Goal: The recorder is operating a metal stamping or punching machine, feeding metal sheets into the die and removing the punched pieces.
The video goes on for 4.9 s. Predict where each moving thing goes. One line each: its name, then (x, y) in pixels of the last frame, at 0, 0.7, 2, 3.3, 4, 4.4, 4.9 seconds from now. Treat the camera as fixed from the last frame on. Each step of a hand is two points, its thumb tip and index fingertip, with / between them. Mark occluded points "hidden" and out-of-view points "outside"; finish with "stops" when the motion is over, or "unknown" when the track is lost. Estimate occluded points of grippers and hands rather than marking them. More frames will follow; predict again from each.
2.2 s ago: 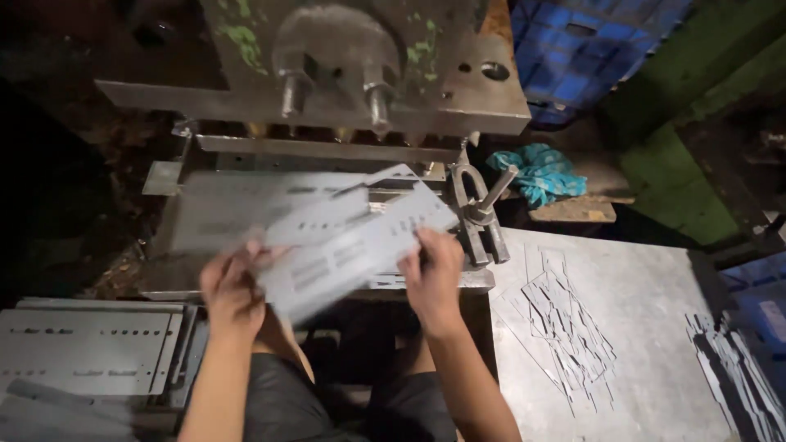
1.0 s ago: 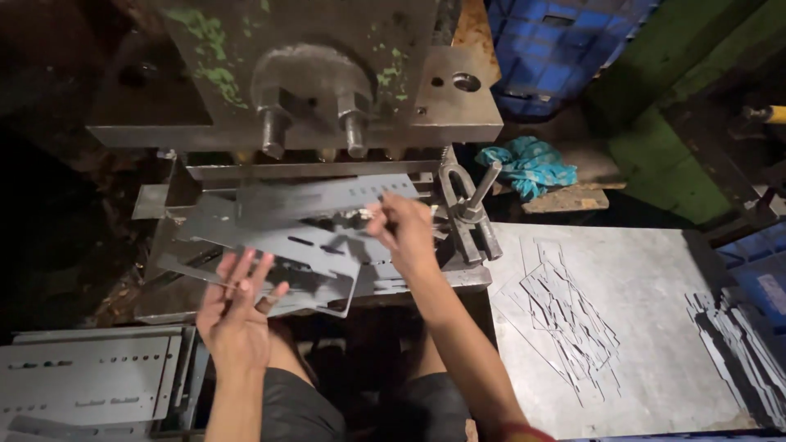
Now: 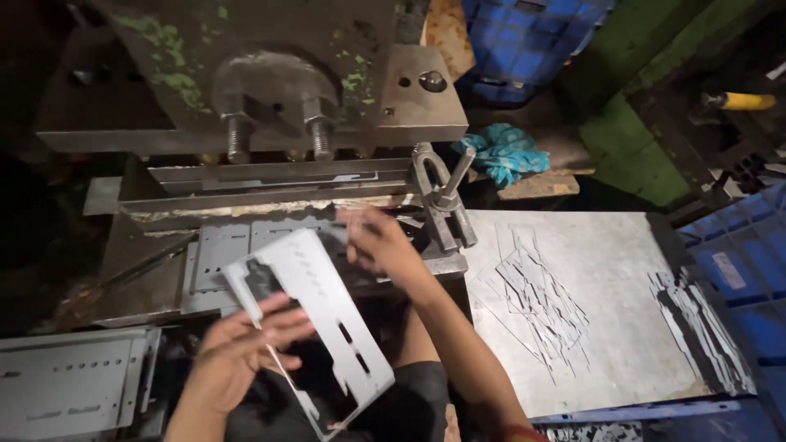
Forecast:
grey perforated metal sheet: (285, 179) (553, 304) hidden hidden hidden hidden hidden
grey perforated metal sheet: (309, 331) (291, 173) (291, 173) (291, 173) hidden hidden hidden
grey perforated metal sheet: hidden (299, 261) (304, 258) (291, 168) stops
grey perforated metal sheet: hidden hidden hidden (326, 263) (301, 246) (303, 250) (287, 242)
left hand: (275, 334)/(291, 304) (288, 188)/(303, 201) (273, 283)/(273, 261) (340, 308)/(347, 259) (324, 289)/(321, 229) (320, 278)/(316, 225) (283, 267)/(283, 253)
right hand: (350, 230)/(338, 225) (586, 350)/(568, 358) (408, 347)/(402, 337) (518, 357)/(486, 350) (423, 338)/(402, 343) (420, 339)/(401, 345) (398, 302)/(384, 306)

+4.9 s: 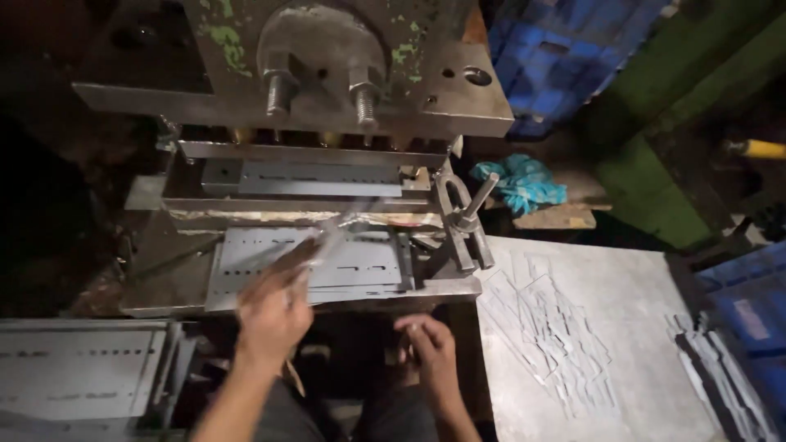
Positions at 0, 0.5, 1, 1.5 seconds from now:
grey perforated metal sheet: (319, 179) (326, 235) (364, 359) (318, 326)
grey perforated metal sheet: (313, 252) (268, 207) (322, 184) (322, 184)
left hand: (304, 275)/(306, 262) (251, 239)/(257, 231) (358, 250)/(376, 270) (286, 336)/(301, 306)
right hand: (411, 322)/(396, 325) (393, 249)/(388, 275) (442, 341)/(422, 352) (388, 247)/(378, 243)

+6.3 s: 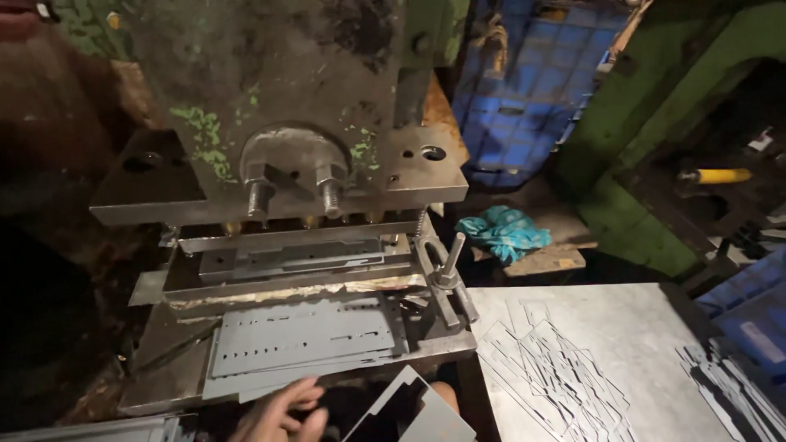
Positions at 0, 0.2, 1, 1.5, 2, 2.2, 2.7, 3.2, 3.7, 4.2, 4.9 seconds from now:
grey perforated metal sheet: (309, 257) (309, 257) (344, 398) (553, 364) hidden hidden hidden hidden hidden hidden hidden
grey perforated metal sheet: hidden (381, 404) (308, 253) (308, 253) (308, 253) (308, 253) (389, 392) (564, 345) hidden hidden hidden
grey perforated metal sheet: (305, 335) (305, 335) (305, 335) (305, 335) (276, 314) (240, 377) (318, 245) (318, 245) (318, 245) (318, 245) (360, 417)
grey perforated metal sheet: hidden hidden hidden hidden hidden hidden (308, 329) (308, 329) (298, 328) (245, 315) (315, 238)
left hand: (315, 410)/(304, 375) (333, 420)/(352, 404) (287, 264)/(308, 271) (333, 369)/(322, 311) (247, 345)/(257, 318) (210, 412)/(202, 412) (314, 259)/(324, 264) (340, 399)/(336, 327) (308, 371)/(316, 301) (240, 355)/(239, 346) (314, 254)/(327, 267)

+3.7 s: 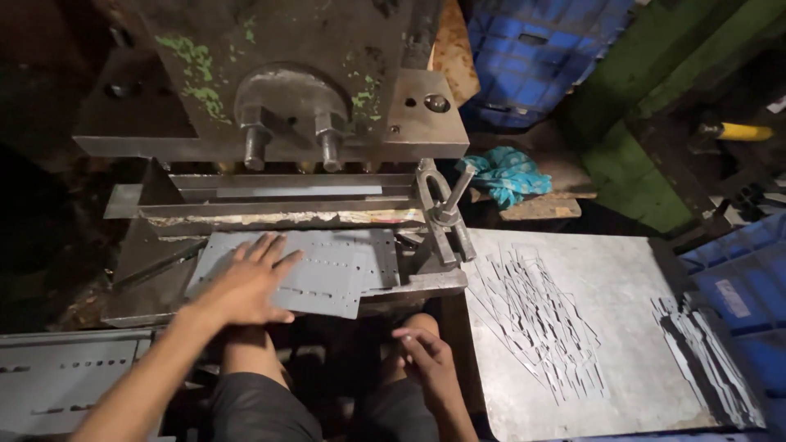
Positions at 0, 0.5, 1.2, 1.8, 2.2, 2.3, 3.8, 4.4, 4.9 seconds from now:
grey perforated metal sheet: (298, 188) (298, 188) (340, 366) (331, 355) (222, 311) (207, 294) (305, 186) (343, 275) (547, 325)
grey perforated metal sheet: (276, 275) (207, 268) (288, 182) (288, 182) (288, 182) (288, 182) (355, 343) (296, 188) (296, 188)
left hand: (287, 317)/(297, 246) (208, 305)/(207, 295) (294, 196)/(310, 210) (293, 342)/(316, 307) (163, 339)/(177, 308) (165, 328)/(173, 297) (309, 339)/(337, 312) (283, 213)/(291, 202) (319, 342)/(325, 280)
right hand: (408, 339)/(397, 337) (397, 328)/(385, 326) (428, 361)/(415, 375) (401, 291)/(384, 309) (356, 238)/(352, 252) (345, 220)/(339, 229) (386, 270)/(375, 265) (417, 296)/(420, 293) (574, 388)/(534, 382)

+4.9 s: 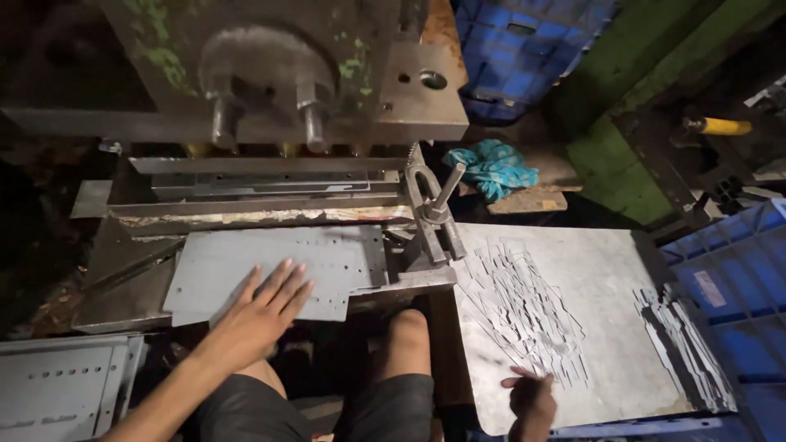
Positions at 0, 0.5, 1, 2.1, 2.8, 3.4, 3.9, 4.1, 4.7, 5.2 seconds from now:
grey perforated metal sheet: (282, 185) (282, 185) (436, 306) hidden hidden hidden hidden hidden hidden hidden
grey perforated metal sheet: (260, 275) (186, 271) (290, 185) (288, 171) (288, 171) (291, 184) (342, 349) (357, 348) (211, 285) (265, 179)
grey perforated metal sheet: hidden hidden (278, 274) (278, 274) (250, 266) (189, 231) (273, 164) (273, 164) (273, 164) (306, 296)
left hand: (302, 336)/(307, 273) (138, 310)/(136, 304) (260, 190)/(268, 205) (271, 177)/(287, 187) (246, 300)/(284, 272) (185, 291)/(164, 250) (309, 215)/(324, 233) (332, 305)/(358, 311) (201, 304)/(210, 264) (250, 200)/(265, 189)
right hand: (553, 373)/(515, 368) (340, 193)/(321, 194) (496, 346)/(497, 345) (403, 347)/(401, 338) (375, 344)/(371, 337) (348, 184)/(340, 199) (422, 332)/(403, 329) (422, 295)/(404, 294) (331, 201)/(326, 199) (374, 285)/(371, 301)

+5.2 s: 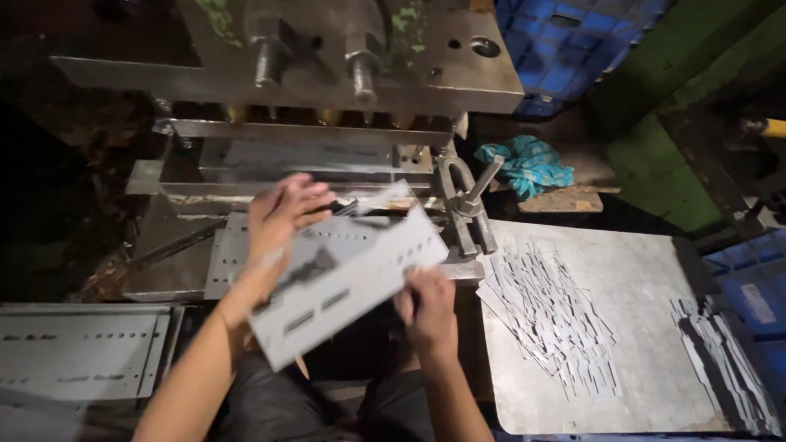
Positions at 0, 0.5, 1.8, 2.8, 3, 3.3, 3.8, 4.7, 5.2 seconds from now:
grey perforated metal sheet: (344, 280) (371, 336) (323, 164) (482, 261) (563, 315) hidden hidden hidden hidden
grey perforated metal sheet: (296, 250) (296, 250) (296, 250) (296, 260) (294, 263) (280, 208) (319, 158) (319, 158) (338, 315)
grey perforated metal sheet: hidden hidden hidden hidden hidden hidden (298, 252) (221, 256) (310, 165)
left hand: (294, 187)/(308, 178) (364, 271)/(384, 279) (335, 282)/(330, 218) (290, 297)/(323, 275) (285, 279)/(295, 250) (262, 257)/(266, 254) (336, 235)/(322, 208) (211, 284)/(216, 274) (307, 174)/(317, 184)
right hand: (407, 276)/(403, 291) (440, 310)/(425, 314) (564, 372)/(555, 364) (568, 329)/(544, 333) (592, 368)/(559, 356) (486, 356)/(473, 346) (407, 336)/(399, 325) (363, 227)/(358, 212) (412, 317)/(394, 342)

